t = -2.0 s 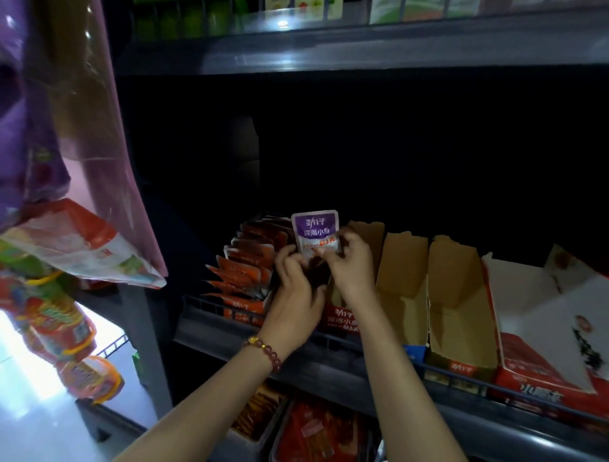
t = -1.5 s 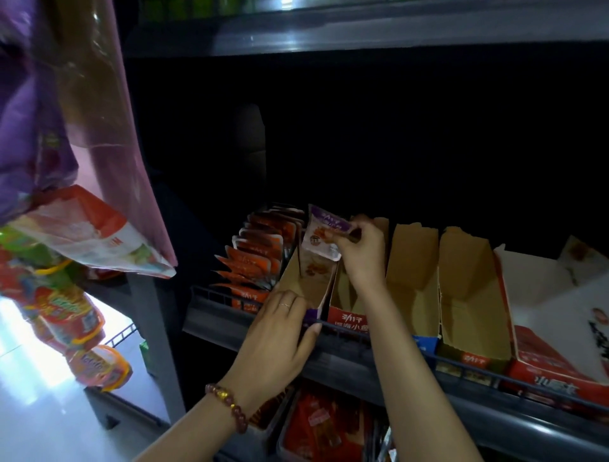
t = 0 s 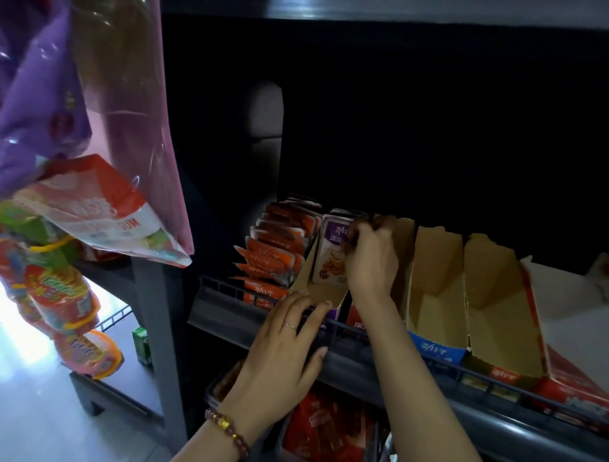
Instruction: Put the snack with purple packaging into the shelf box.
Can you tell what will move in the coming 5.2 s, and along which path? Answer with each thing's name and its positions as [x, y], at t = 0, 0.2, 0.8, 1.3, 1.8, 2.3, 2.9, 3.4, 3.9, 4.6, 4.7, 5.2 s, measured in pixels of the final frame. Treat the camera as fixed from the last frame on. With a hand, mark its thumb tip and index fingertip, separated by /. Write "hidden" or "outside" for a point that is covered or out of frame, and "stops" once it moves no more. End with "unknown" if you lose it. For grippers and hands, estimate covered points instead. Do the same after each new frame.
left hand: [323, 344]/[325, 304] [322, 346]/[324, 304] [320, 348]/[324, 304] [317, 349]/[323, 304] [313, 347]/[326, 298] [244, 422]/[256, 405] outside outside outside outside outside outside
right hand: [359, 244]/[359, 226] [347, 247]/[346, 210] [355, 245]/[357, 222] [347, 252]/[342, 254] [348, 251]/[345, 243] [286, 334]/[274, 331] outside outside outside outside outside outside

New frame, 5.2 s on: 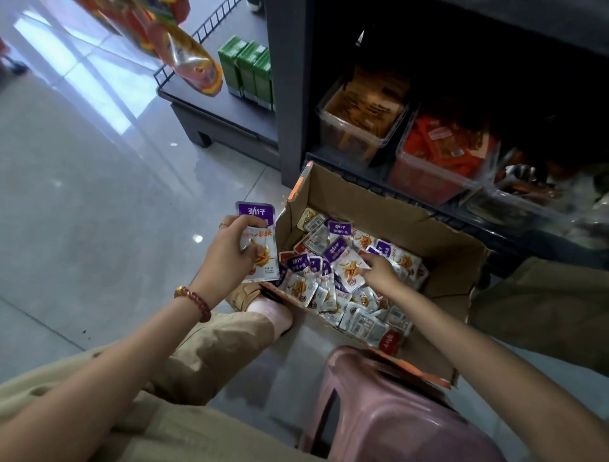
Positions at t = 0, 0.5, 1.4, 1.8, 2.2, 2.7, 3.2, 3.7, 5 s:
purple and white snack packet: [259, 241] [334, 160] outside outside outside hidden hidden hidden hidden
purple and white snack packet: [347, 265] [371, 173] outside hidden outside outside outside outside outside
left hand: [256, 245]/[265, 223] [369, 176]/[369, 150] outside outside outside outside outside outside [480, 69]/[447, 85]
right hand: [359, 269]/[358, 255] [366, 214]/[362, 187] outside unknown

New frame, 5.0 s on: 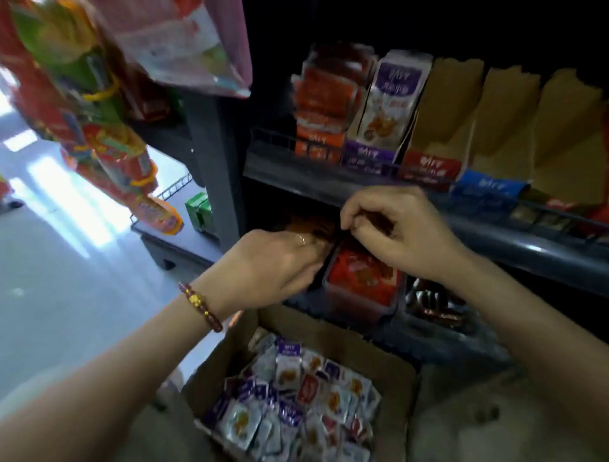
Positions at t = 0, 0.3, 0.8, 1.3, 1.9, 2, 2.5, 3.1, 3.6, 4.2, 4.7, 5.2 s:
purple and white snack packet: [241, 417] [241, 417] [237, 424] [250, 401] [161, 363] [154, 364] [162, 370] [169, 370] [207, 355] [317, 246] [391, 237] [404, 230]
purple and white snack packet: hidden hidden hidden hidden hidden hidden hidden [261, 417] [283, 367] [356, 261] [395, 237] [395, 225]
left hand: [317, 263]/[308, 265] [242, 371]/[244, 358] [178, 426]/[187, 415] [185, 425]/[201, 408] [149, 379]/[153, 362] [141, 379]/[147, 362] [144, 379]/[157, 367] [151, 378]/[165, 366] [185, 362]/[199, 348] [312, 261]/[330, 238] [369, 225]/[375, 196] [392, 217]/[387, 187]
right hand: [354, 214]/[342, 224] [287, 388]/[293, 395] [250, 442]/[258, 420] [258, 395]/[259, 386] [247, 430]/[240, 432] [250, 449]/[252, 426] [291, 419]/[289, 426] [270, 430]/[259, 399] [284, 380]/[281, 366] [360, 259]/[352, 252] [390, 228]/[411, 209] [423, 201]/[405, 187]

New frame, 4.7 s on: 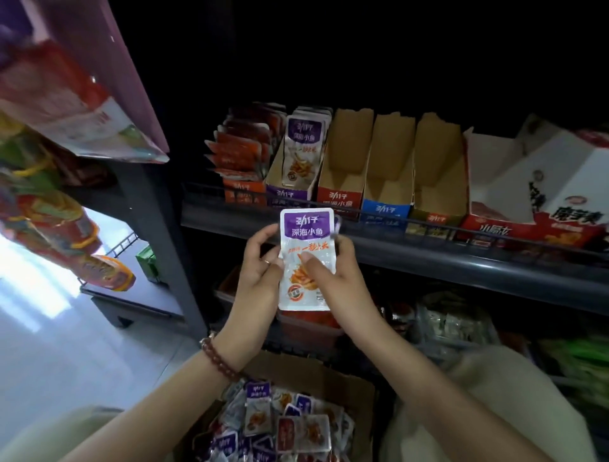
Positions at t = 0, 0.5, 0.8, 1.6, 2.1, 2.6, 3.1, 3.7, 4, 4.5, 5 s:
purple and white snack packet: [304, 259] [307, 253] [298, 218] hidden hidden hidden hidden hidden hidden hidden hidden
purple and white snack packet: [306, 259] [298, 250] [299, 218] [297, 162] [299, 155] stops
left hand: [285, 252]/[284, 227] [297, 244]/[288, 220] [301, 222]/[286, 198] [272, 225]/[279, 183] [271, 217]/[279, 184] stops
right hand: [301, 253]/[315, 234] [312, 228]/[304, 218] [297, 204]/[302, 186] [294, 151]/[296, 139] [306, 146]/[305, 131] [310, 143]/[324, 120] [303, 152]/[307, 134] [306, 152]/[321, 112] [304, 156]/[316, 110] [304, 149]/[319, 111] [293, 146]/[325, 113]

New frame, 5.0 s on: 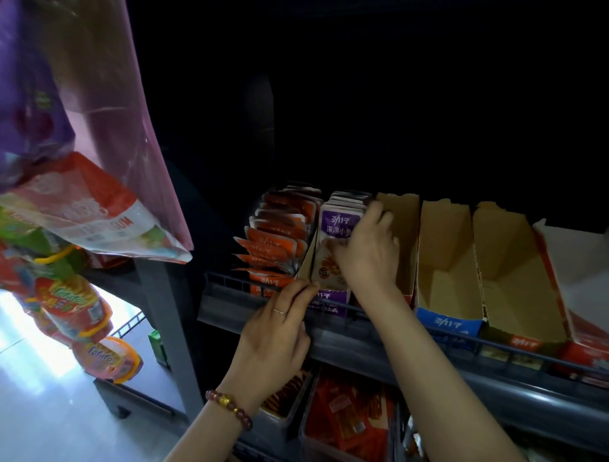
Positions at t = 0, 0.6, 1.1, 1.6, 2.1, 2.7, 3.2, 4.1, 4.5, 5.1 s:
left hand: [304, 325]/[315, 283] [304, 326]/[316, 282] [289, 324]/[306, 290] outside outside outside outside outside outside outside
right hand: [330, 237]/[367, 203] [343, 262]/[326, 244] [336, 251]/[326, 246] outside outside outside outside outside outside outside

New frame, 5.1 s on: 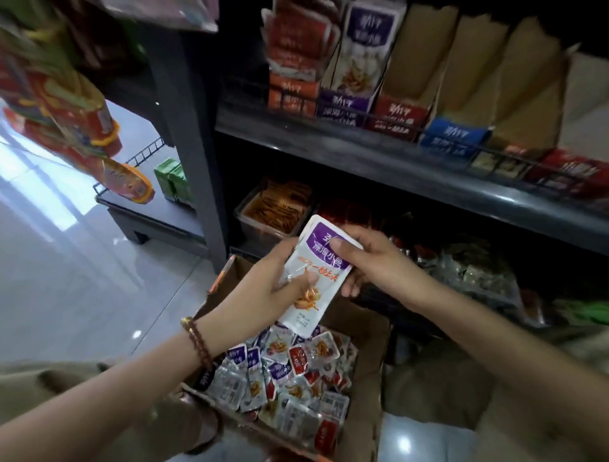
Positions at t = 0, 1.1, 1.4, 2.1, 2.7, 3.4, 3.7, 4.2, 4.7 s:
pair of purple and white snack packets: [315, 275] [409, 42] [403, 2] [364, 59] [365, 56] stops
left hand: [316, 274]/[316, 246] [372, 143]/[352, 65] [347, 157]/[343, 94] [345, 151]/[343, 84] stops
right hand: [328, 241]/[321, 245] [424, 20]/outside outside [372, 45]/[381, 12] [375, 41]/outside [363, 49]/outside [364, 47]/outside [363, 51]/outside [364, 44]/outside

